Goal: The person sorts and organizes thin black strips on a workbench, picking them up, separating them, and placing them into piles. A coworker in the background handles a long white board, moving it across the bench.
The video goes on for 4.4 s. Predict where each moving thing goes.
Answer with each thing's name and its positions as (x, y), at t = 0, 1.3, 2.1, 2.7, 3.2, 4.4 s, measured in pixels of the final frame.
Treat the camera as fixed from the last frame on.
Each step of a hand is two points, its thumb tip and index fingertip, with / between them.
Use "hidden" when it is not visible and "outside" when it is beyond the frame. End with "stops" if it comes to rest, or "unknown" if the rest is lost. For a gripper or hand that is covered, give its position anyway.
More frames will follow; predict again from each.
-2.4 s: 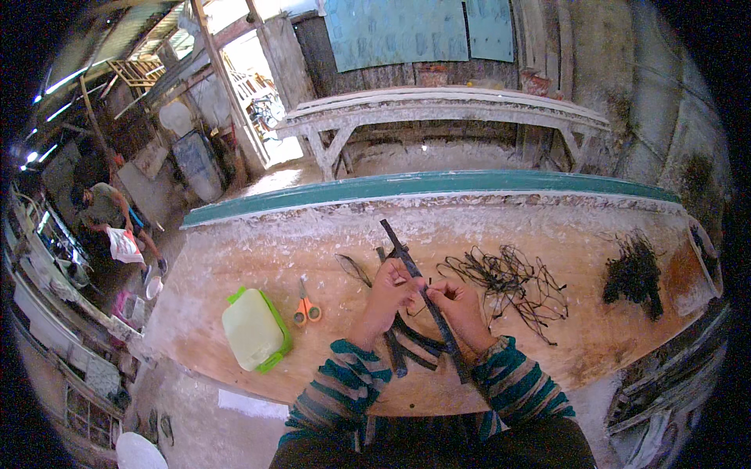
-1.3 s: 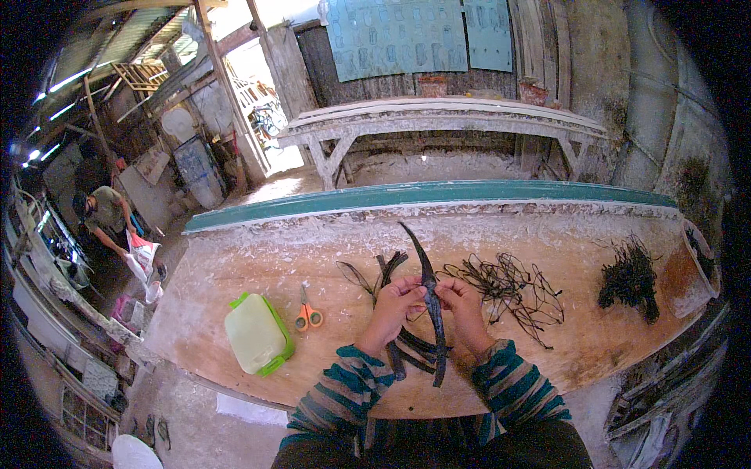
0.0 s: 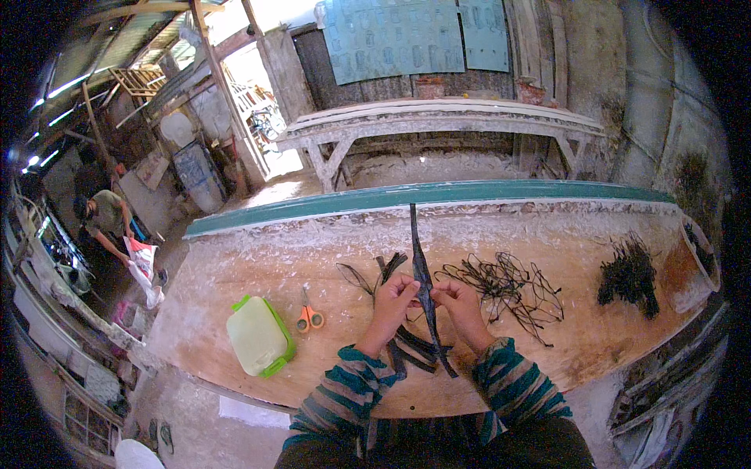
left hand: (416, 282)/(419, 285) (433, 293)/(427, 300) (430, 291)/(428, 293) (424, 289)/(423, 292) (425, 286)/(421, 291) (431, 294)/(426, 301)

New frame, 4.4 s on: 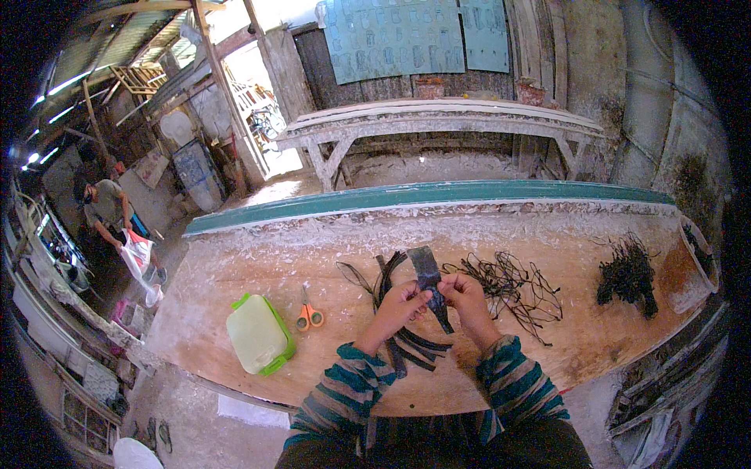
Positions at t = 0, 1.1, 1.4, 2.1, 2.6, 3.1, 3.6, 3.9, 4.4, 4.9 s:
wide black strip: (428, 281) (424, 276) (423, 276) (427, 290) (434, 309) (428, 307) (435, 331) (438, 335) (439, 346) (414, 347)
left hand: (431, 293)/(425, 300) (426, 286)/(424, 296) (424, 284)/(426, 292) (421, 284)/(426, 290) (439, 307)/(437, 307) (407, 272)/(415, 276) (420, 286)/(422, 295) (423, 288)/(426, 298) (433, 299)/(433, 311) (423, 291)/(422, 292)
right hand: (441, 286)/(439, 285) (442, 283)/(437, 285) (441, 284)/(436, 287) (434, 294)/(435, 297) (439, 282)/(437, 287) (428, 301)/(425, 304) (428, 296)/(431, 296) (435, 289)/(436, 295) (440, 284)/(441, 289) (434, 291)/(438, 296)

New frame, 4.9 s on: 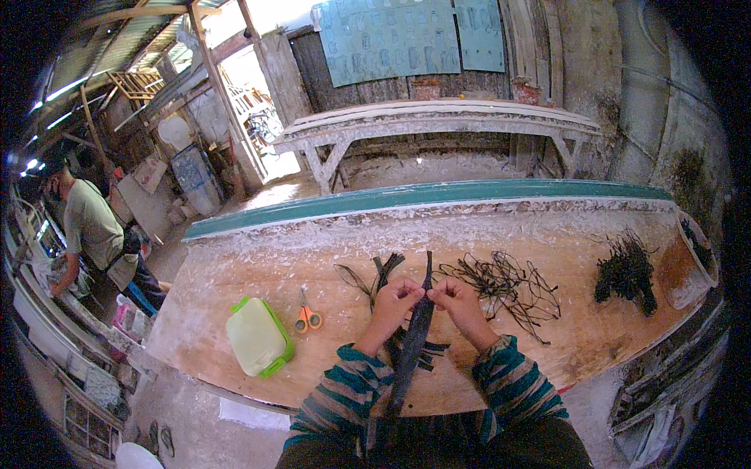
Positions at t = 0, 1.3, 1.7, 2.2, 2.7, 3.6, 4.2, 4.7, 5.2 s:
wide black strip: (412, 348) (427, 354) (431, 351) (433, 351) (424, 347) (455, 339) (450, 347) (445, 353) (417, 347)
left hand: (420, 292)/(419, 293) (423, 294)/(421, 300) (418, 287)/(415, 294) (418, 283)/(415, 292) (406, 275)/(407, 284) (417, 283)/(416, 290) (436, 304)/(439, 303) (436, 308)/(437, 311) (425, 295)/(428, 299)
right hand: (430, 292)/(435, 297) (436, 289)/(437, 295) (437, 287)/(441, 295) (439, 284)/(444, 293) (430, 289)/(431, 294) (436, 286)/(437, 286) (441, 281)/(439, 285) (442, 284)/(445, 281) (442, 281)/(447, 274)

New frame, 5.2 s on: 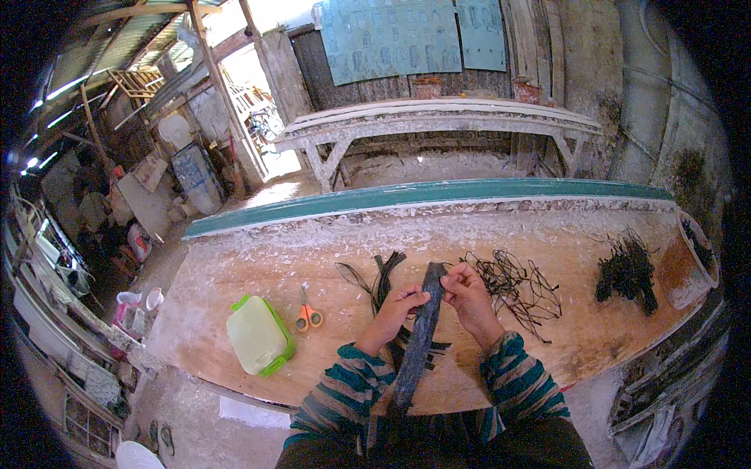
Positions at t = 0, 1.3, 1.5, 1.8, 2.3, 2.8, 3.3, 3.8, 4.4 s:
wide black strip: (418, 346) (424, 304) (421, 307) (424, 299) (425, 291) (427, 293) (422, 297) (430, 308) (232, 286)
left hand: (426, 294)/(429, 298) (419, 283)/(423, 284) (417, 282)/(421, 283) (425, 288)/(429, 285) (428, 292)/(427, 291) (433, 295)/(435, 291) (426, 292)/(430, 290) (415, 289)/(421, 288) (224, 280)/(232, 273)
right hand: (444, 279)/(449, 272) (432, 289)/(429, 294) (432, 290)/(429, 295) (432, 290)/(431, 291) (433, 293)/(437, 296) (434, 296)/(440, 298) (433, 291)/(436, 295) (434, 298)/(437, 299) (440, 300)/(447, 297)

